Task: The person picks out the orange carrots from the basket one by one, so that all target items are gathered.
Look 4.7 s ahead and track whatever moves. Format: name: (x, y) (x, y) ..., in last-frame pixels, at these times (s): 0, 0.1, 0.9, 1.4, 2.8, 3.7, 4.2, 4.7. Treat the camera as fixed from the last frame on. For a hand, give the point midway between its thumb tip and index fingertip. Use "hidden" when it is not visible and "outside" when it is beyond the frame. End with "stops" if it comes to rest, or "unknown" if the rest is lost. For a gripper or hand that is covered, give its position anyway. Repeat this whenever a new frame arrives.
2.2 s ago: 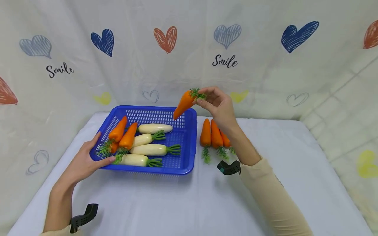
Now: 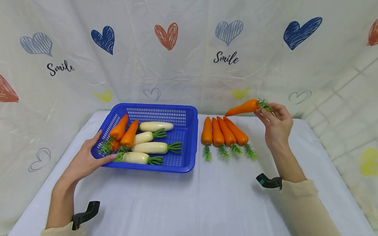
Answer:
orange carrot with green leaves: (246, 108) (246, 108) (243, 117) (237, 123) (241, 127) (243, 127) (239, 127) (238, 127)
right hand: (270, 106) (271, 107) (270, 121) (264, 132) (265, 144) (260, 133) stops

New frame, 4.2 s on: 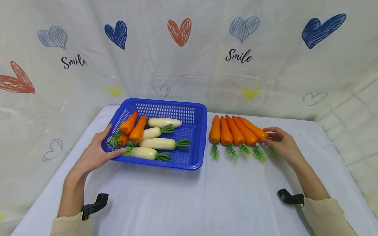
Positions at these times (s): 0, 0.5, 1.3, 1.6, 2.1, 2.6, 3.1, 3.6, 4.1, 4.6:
right hand: (267, 134) (269, 132) (267, 125) (261, 124) (251, 123) (242, 123) (232, 124) (226, 125) (219, 127) (211, 128)

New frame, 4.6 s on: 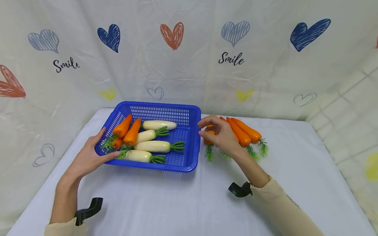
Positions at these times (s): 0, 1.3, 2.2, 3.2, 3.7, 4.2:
right hand: (205, 129) (178, 132) (164, 130) (146, 138) (134, 141) (129, 145)

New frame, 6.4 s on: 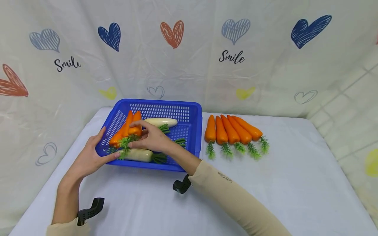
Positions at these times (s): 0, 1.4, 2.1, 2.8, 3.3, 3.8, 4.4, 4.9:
orange carrot with green leaves: (135, 125) (157, 110) (170, 106) (181, 105) (187, 104) (196, 103) (208, 105) (219, 103)
right hand: (133, 136) (160, 121) (173, 117) (184, 116) (192, 116) (200, 115) (213, 116) (225, 115)

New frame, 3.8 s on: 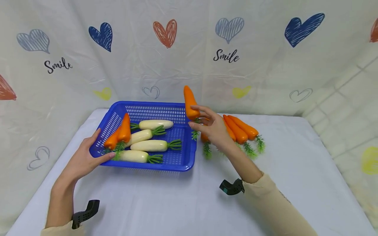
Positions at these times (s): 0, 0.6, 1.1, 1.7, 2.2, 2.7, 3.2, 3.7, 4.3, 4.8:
orange carrot with green leaves: (191, 104) (203, 105) (214, 103) (229, 105) (241, 108) (251, 112) (260, 114) (261, 121) (258, 125) (258, 126)
right hand: (195, 115) (208, 116) (220, 115) (236, 117) (248, 120) (259, 123) (267, 125) (270, 130) (268, 133) (271, 132)

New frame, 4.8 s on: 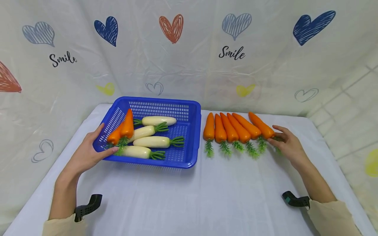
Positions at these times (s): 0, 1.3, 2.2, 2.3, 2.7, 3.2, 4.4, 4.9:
right hand: (275, 132) (275, 130) (273, 131) (274, 130) (276, 128) (277, 125) (245, 122) (232, 122)

